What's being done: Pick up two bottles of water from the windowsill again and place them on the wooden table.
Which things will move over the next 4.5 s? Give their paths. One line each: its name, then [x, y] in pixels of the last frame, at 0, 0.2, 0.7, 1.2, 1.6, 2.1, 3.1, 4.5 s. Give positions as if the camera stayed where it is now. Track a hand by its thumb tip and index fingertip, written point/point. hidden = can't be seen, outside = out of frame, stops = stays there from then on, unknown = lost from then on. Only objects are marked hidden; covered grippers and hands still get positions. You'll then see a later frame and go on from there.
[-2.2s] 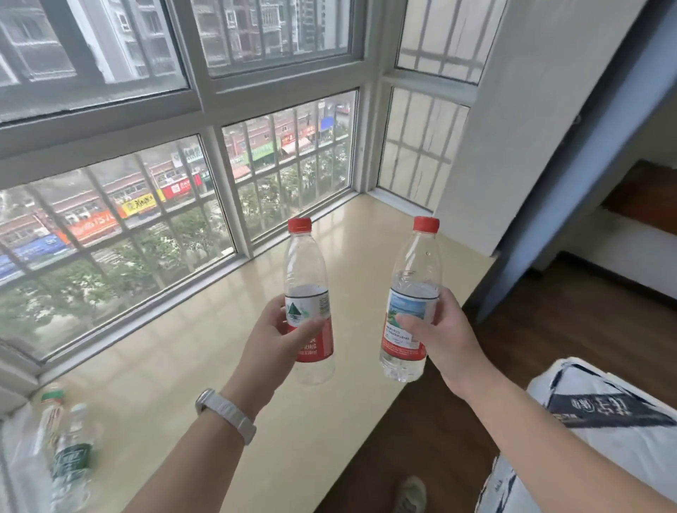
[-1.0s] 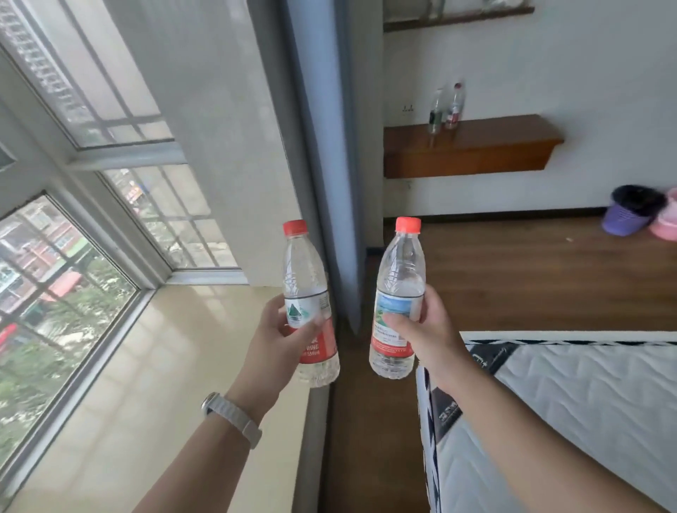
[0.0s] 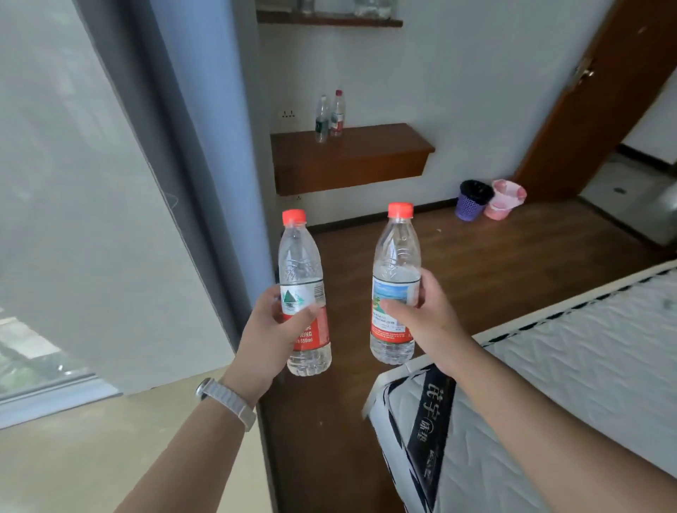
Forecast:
red-capped water bottle with red and white label: [303, 295] [299, 270] [320, 206] [350, 156] [359, 145] [332, 117] [356, 100] [356, 100]
red-capped water bottle with blue picture label: [396, 286] [400, 277] [381, 232] [397, 191] [403, 200] [378, 158] [392, 136] [388, 128]
left hand: [318, 302]/[301, 287] [311, 277]/[295, 263] [332, 206]/[317, 205] [362, 154]/[345, 156] [368, 141]/[355, 144] [336, 112]/[331, 118] [360, 98]/[353, 99] [362, 103]/[354, 98]
right hand: [378, 302]/[394, 270] [380, 288]/[397, 258] [374, 224]/[384, 203] [394, 172]/[404, 159] [393, 177]/[404, 167] [360, 133]/[370, 126] [381, 111]/[389, 104] [380, 106]/[385, 103]

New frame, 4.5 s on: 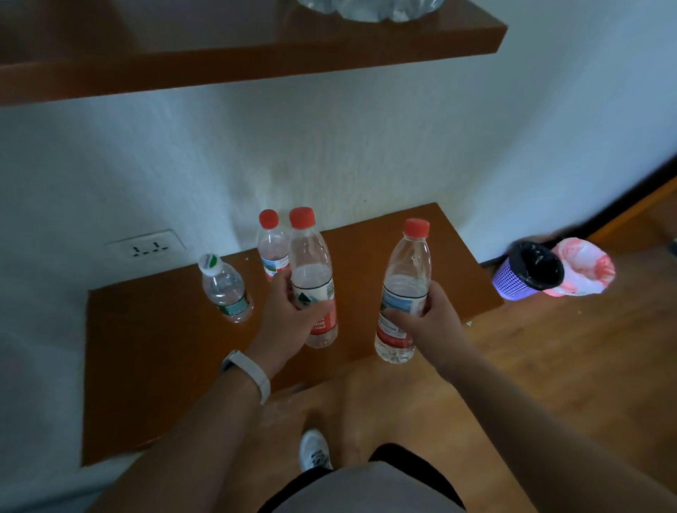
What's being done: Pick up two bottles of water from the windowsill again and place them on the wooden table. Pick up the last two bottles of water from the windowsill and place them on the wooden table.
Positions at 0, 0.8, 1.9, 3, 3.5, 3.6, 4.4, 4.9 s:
red-capped water bottle with red and white label: [313, 281] [290, 292] [306, 299] [306, 306] [306, 306] [306, 306] hidden hidden
red-capped water bottle with blue picture label: [404, 293] [347, 280] [340, 283] [334, 261] [334, 261] [334, 261] hidden hidden
left hand: [331, 301]/[307, 270] [318, 304]/[284, 281] [323, 318]/[295, 294] [279, 469]/[223, 452] outside outside unknown
right hand: [385, 313]/[402, 285] [341, 291]/[352, 260] [358, 284]/[353, 253] [335, 360]/[297, 334] outside outside unknown

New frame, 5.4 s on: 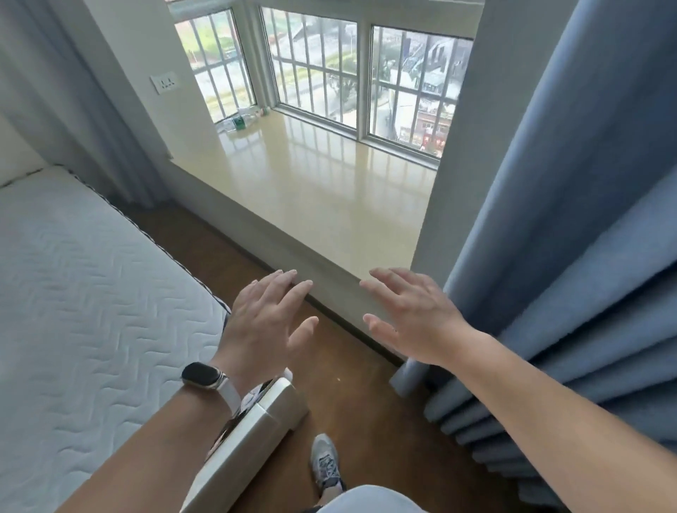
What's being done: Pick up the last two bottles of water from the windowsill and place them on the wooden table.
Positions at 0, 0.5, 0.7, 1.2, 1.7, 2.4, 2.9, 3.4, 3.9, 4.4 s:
left hand: [311, 319]/[305, 287] [246, 236]/[246, 216] [228, 224]/[227, 207] [218, 183]/[212, 173] [224, 134]/[216, 126] [176, 117]/[171, 113] [129, 115]/[126, 111] [131, 105]/[129, 102] [146, 75]/[146, 73] [180, 62]/[182, 61]
right hand: [366, 316]/[365, 285] [290, 225]/[290, 202] [271, 205]/[272, 186] [254, 165]/[250, 154] [258, 122]/[254, 116] [205, 100]/[207, 100] [160, 104]/[161, 101] [160, 94]/[164, 95] [171, 77]/[176, 79] [204, 69]/[212, 74]

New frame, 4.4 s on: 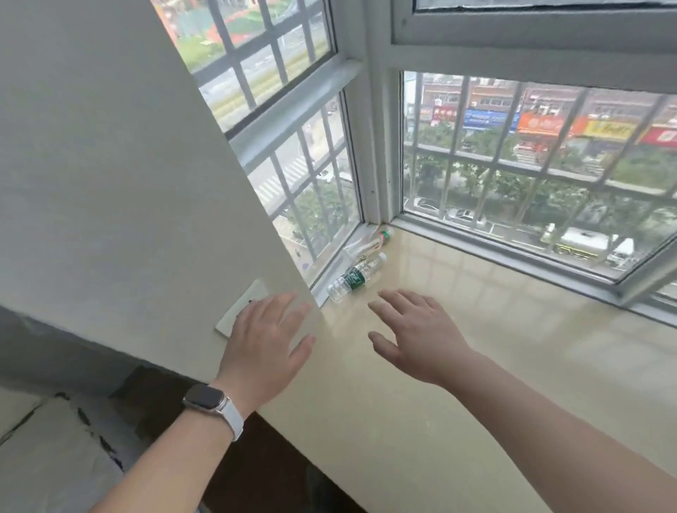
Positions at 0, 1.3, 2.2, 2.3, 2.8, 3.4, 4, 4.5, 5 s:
square tea bottle with green neck band: [367, 244] [367, 244] [375, 248] [377, 248] [373, 232] [368, 209] [379, 213] [409, 276] outside
white-capped water bottle with green label: [355, 277] [355, 277] [366, 279] [370, 281] [388, 272] [417, 258] [461, 322] [448, 456] outside
left hand: [307, 336]/[301, 311] [369, 245]/[362, 234] [372, 258]/[363, 246] [374, 260]/[365, 247] [372, 253]/[366, 232] [368, 240]/[357, 214] [374, 268]/[369, 204] [375, 340]/[407, 275] outside
right hand: [374, 337]/[378, 317] [368, 277]/[384, 275] [356, 272]/[378, 270] [361, 277]/[382, 270] [381, 274]/[398, 259] [399, 262]/[437, 234] [432, 328]/[497, 272] [412, 441]/[525, 423] unknown

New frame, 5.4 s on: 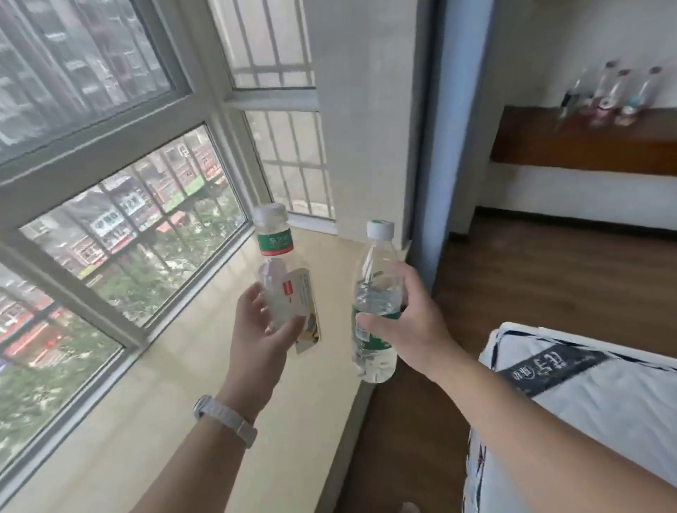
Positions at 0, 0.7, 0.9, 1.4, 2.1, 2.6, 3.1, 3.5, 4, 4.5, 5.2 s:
square tea bottle with green neck band: [286, 281] [463, 203] [473, 187] [460, 123] [470, 107] [547, 68] [575, 69] [597, 53] [647, 42] outside outside
white-capped water bottle with green label: [377, 304] [557, 247] [566, 234] [519, 162] [522, 136] [590, 101] [613, 98] [637, 70] outside outside outside
left hand: [308, 321]/[276, 283] [463, 237]/[446, 202] [473, 219]/[461, 186] [461, 148]/[451, 125] [470, 129]/[464, 111] [545, 88]/[540, 71] [574, 85]/[569, 72] [594, 66]/[592, 57] [642, 53]/[642, 49] outside outside
right hand: [356, 321]/[378, 265] [538, 256]/[575, 215] [544, 240]/[581, 203] [498, 165]/[533, 132] [505, 138]/[535, 111] [573, 101]/[608, 79] [598, 98]/[629, 84] [622, 74]/[655, 58] [676, 61]/outside outside outside

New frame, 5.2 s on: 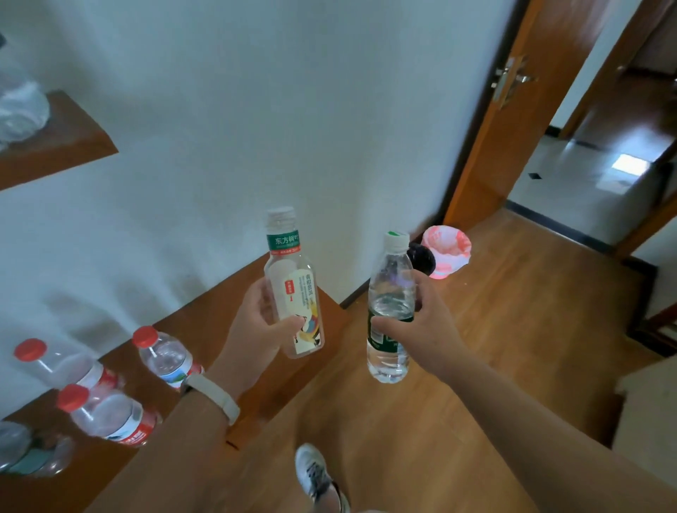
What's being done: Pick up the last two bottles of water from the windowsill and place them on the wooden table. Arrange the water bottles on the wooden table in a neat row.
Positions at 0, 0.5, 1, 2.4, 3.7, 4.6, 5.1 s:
square tea bottle with green neck band: [293, 286] [250, 236] [218, 245] [197, 281] [202, 274] stops
white-capped water bottle with green label: [391, 309] [305, 227] [272, 232] [233, 244] stops
left hand: [310, 320]/[290, 286] [257, 253]/[246, 239] [233, 258]/[214, 247] [206, 295]/[186, 280] [226, 280]/[208, 265] [211, 326]/[187, 315] [156, 401]/[126, 394]
right hand: [373, 324]/[396, 276] [293, 241]/[311, 204] [264, 246]/[272, 219] [232, 264]/[234, 238] [251, 262]/[247, 252] [238, 296]/[223, 283] [207, 334]/[185, 319]

